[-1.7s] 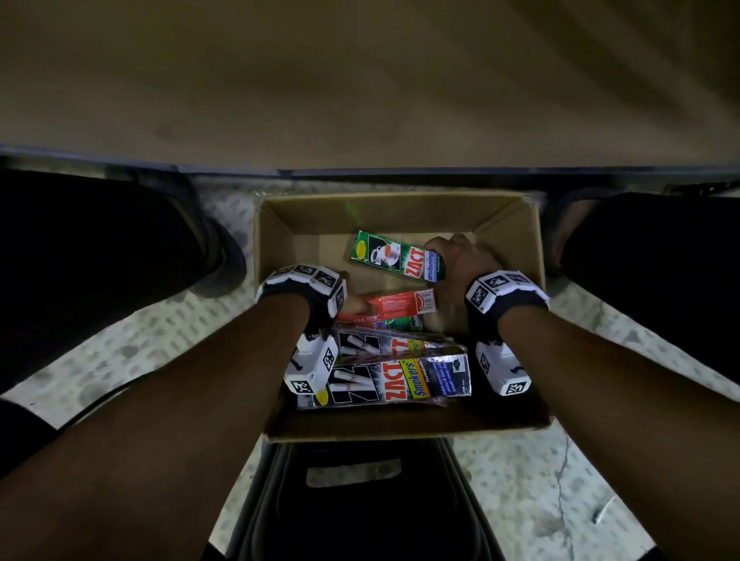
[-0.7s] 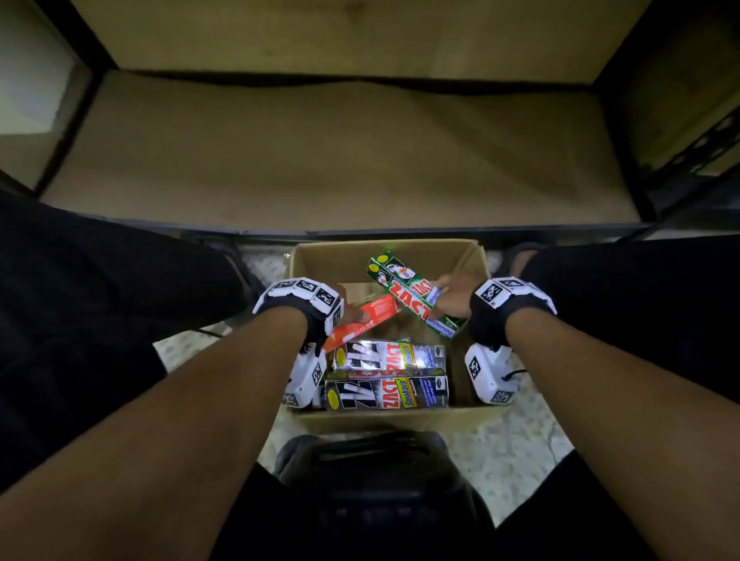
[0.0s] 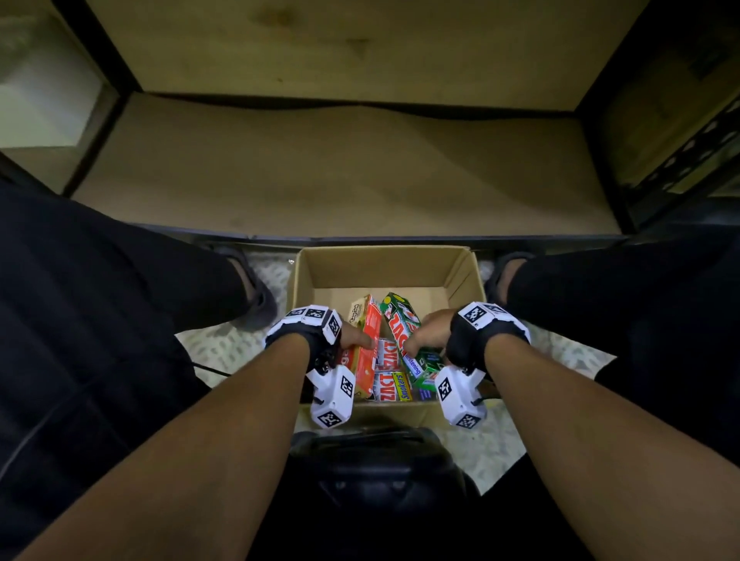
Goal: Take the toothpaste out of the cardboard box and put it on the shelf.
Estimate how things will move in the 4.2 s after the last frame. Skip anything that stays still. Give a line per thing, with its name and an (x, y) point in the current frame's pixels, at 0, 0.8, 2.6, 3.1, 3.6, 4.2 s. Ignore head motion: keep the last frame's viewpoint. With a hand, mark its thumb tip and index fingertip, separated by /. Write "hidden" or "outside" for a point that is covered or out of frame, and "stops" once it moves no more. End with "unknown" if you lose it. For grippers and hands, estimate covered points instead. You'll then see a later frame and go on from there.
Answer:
green Zact toothpaste box: (407, 335) (399, 300) outside outside outside outside
red and yellow Colgate toothpaste box: (363, 345) (361, 303) outside outside outside outside
left hand: (373, 344)/(359, 346) (383, 303)/(360, 295) outside unknown
right hand: (404, 359)/(416, 350) (386, 320)/(403, 302) outside outside outside (465, 20)/(443, 34)

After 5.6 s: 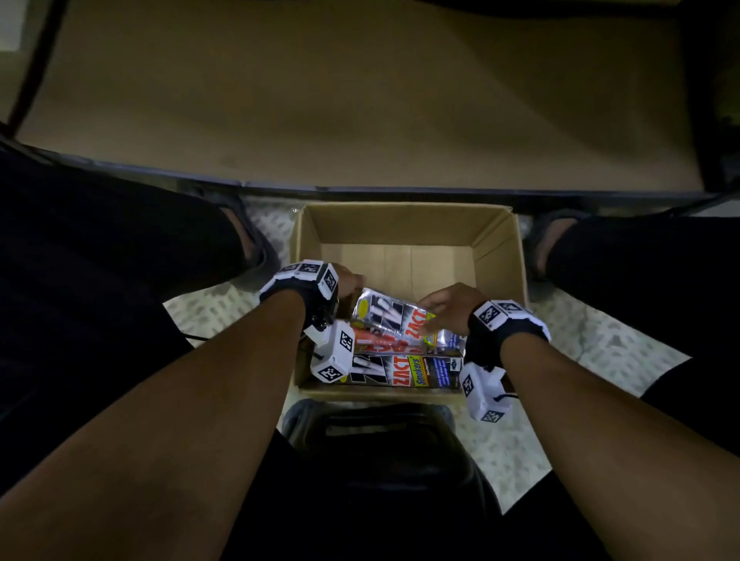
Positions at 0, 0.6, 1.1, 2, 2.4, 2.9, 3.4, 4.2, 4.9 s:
silver Zact Smokers toothpaste box: (405, 319) (434, 293) (432, 297) (434, 287) (425, 290) (424, 286) (433, 284) (497, 212) hidden
red and yellow Colgate toothpaste box: (379, 340) (379, 340) (410, 346) (374, 287) (377, 274) (377, 272) (378, 273) (394, 238) hidden
left hand: (367, 279)/(358, 286) (371, 329)/(364, 317) (373, 344)/(357, 336) (351, 320)/(348, 311) (374, 300)/(351, 280) (378, 290)/(363, 277) (378, 286)/(366, 265) (408, 200)/(371, 168) unknown
right hand: (419, 333)/(417, 308) (442, 307)/(449, 291) (439, 313)/(445, 298) (429, 293)/(449, 296) (427, 316)/(426, 306) (410, 292)/(439, 281) (420, 288)/(441, 267) (469, 216)/(513, 159) unknown

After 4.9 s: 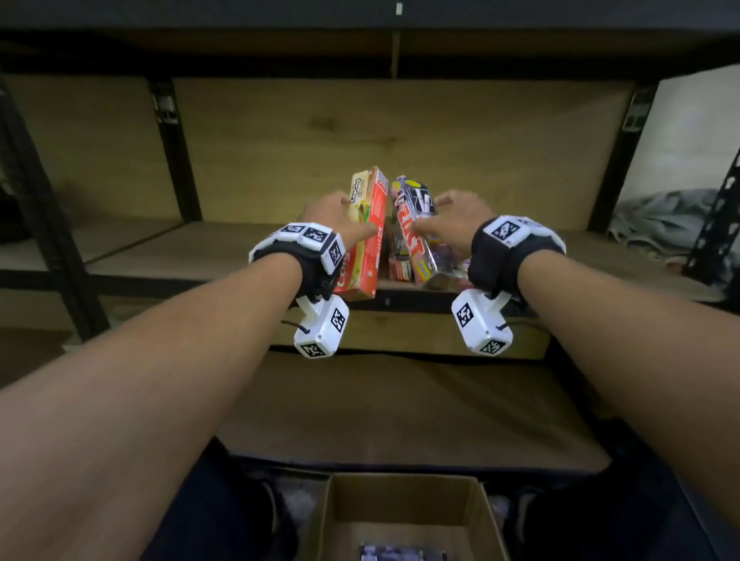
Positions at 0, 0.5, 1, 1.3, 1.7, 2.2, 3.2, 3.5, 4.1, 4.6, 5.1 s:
silver Zact Smokers toothpaste box: (419, 231) (389, 205) (388, 220) (398, 222) stops
red and yellow Colgate toothpaste box: (364, 231) (343, 215) (346, 226) stops
red and white Pepsodent toothpaste box: outside outside outside outside outside outside outside outside outside (426, 555) (427, 539)
left hand: (375, 225)/(353, 206) (360, 183)/(351, 189) (366, 199)/(348, 209) (354, 203)/(342, 210) (364, 212)/(346, 221) (380, 362)/(383, 374) unknown
right hand: (413, 227)/(426, 217) (366, 186)/(383, 191) (376, 199)/(389, 206) (395, 195)/(396, 202) (427, 218)/(426, 229) (439, 358)/(439, 366) outside outside outside outside/(450, 557) (426, 556)/(437, 539)

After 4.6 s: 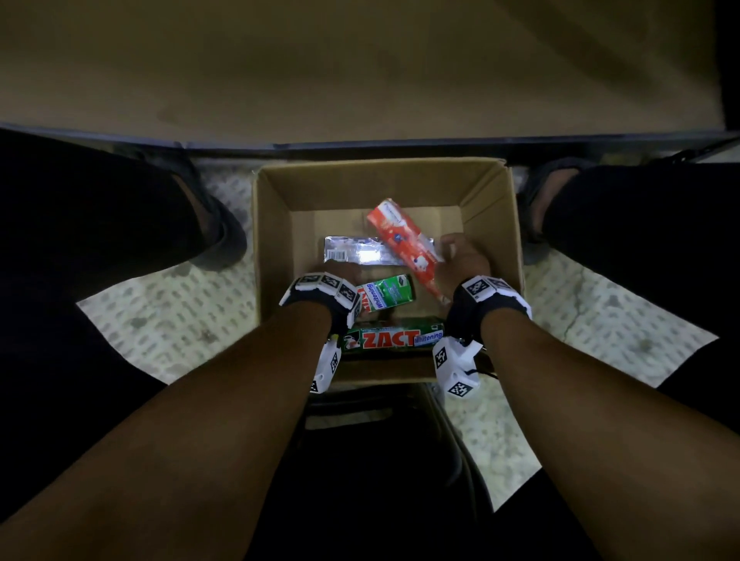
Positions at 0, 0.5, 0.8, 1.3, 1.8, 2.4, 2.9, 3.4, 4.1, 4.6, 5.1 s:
green Zact toothpaste box: (372, 297) (370, 292) (366, 288) (349, 251) (347, 244) hidden hidden hidden hidden hidden hidden
left hand: (346, 300)/(352, 277) (352, 323)/(366, 272) (350, 319)/(352, 282) (366, 256)/(352, 253) (370, 238)/(350, 250) unknown
right hand: (433, 263)/(438, 249) (409, 255)/(426, 234) (424, 262)/(432, 249) (409, 266)/(415, 243) (410, 263)/(418, 241) unknown

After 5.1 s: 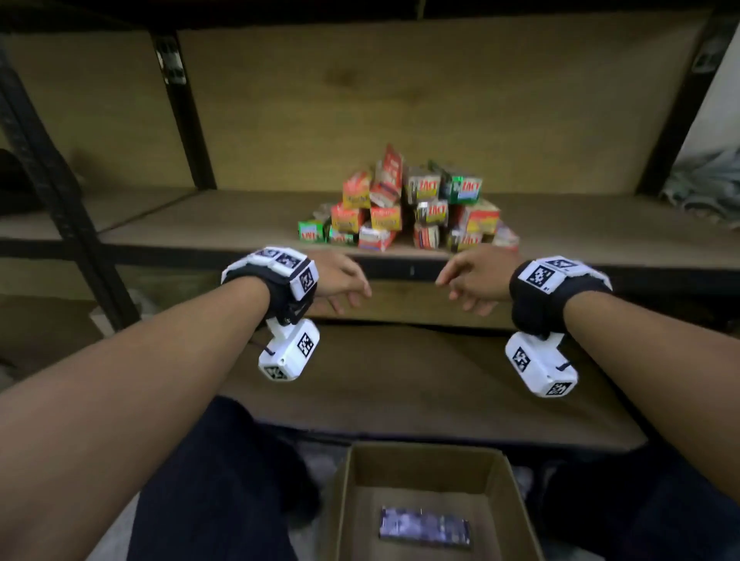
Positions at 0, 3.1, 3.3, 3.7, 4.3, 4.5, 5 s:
silver Zact Smokers toothpaste box: (424, 526) (424, 526) (432, 536) (433, 548) (454, 560) outside (453, 555)
left hand: (363, 282)/(368, 295) outside/(387, 544) outside/(385, 541) (406, 560)/(385, 539) outside/(386, 539) outside/(387, 532) (410, 559)/(390, 522)
right hand: (457, 279)/(440, 285) (451, 552)/(451, 546) (420, 548)/(438, 532) outside/(443, 536) (458, 550)/(465, 536) (431, 555)/(455, 535) (440, 556)/(459, 530)

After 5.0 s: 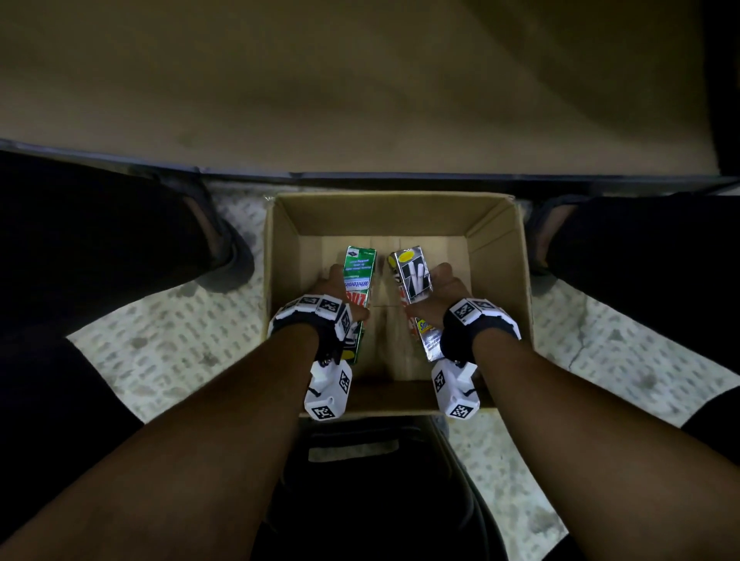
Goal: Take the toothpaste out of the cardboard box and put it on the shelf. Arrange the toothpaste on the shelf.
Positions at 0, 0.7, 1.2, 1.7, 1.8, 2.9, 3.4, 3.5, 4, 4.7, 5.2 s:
green Zact toothpaste box: (356, 298) (361, 269) hidden hidden hidden hidden hidden hidden hidden hidden hidden
silver Zact Smokers toothpaste box: (419, 302) (435, 263) outside hidden hidden hidden hidden hidden hidden hidden hidden
left hand: (369, 314)/(346, 276) (405, 275)/(363, 246) unknown
right hand: (403, 309)/(429, 281) (413, 273)/(457, 230) unknown

